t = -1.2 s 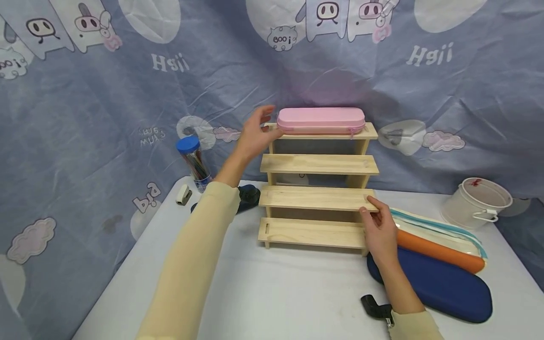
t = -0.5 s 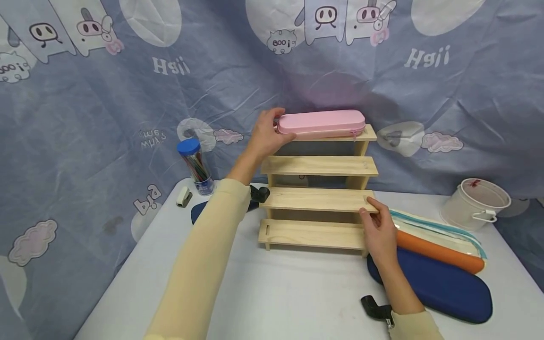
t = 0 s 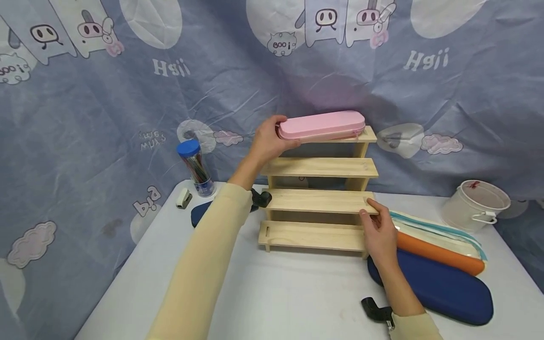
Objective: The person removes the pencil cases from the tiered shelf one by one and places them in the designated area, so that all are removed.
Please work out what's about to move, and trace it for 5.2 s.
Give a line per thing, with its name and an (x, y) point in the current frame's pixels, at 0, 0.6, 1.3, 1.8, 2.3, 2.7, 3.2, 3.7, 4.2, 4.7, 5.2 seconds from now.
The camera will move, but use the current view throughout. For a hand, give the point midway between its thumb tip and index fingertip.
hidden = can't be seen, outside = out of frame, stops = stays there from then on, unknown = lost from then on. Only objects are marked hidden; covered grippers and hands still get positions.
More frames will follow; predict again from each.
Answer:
pink pencil case: (322, 127) (314, 137) (292, 161) (282, 174) (263, 184) (247, 189) (231, 202) (216, 214) (215, 225) (220, 234) (221, 232)
left hand: (299, 130) (289, 139) (266, 165) (254, 181) (236, 191) (220, 198) (204, 211) (192, 224) (191, 236) (199, 244) (200, 244)

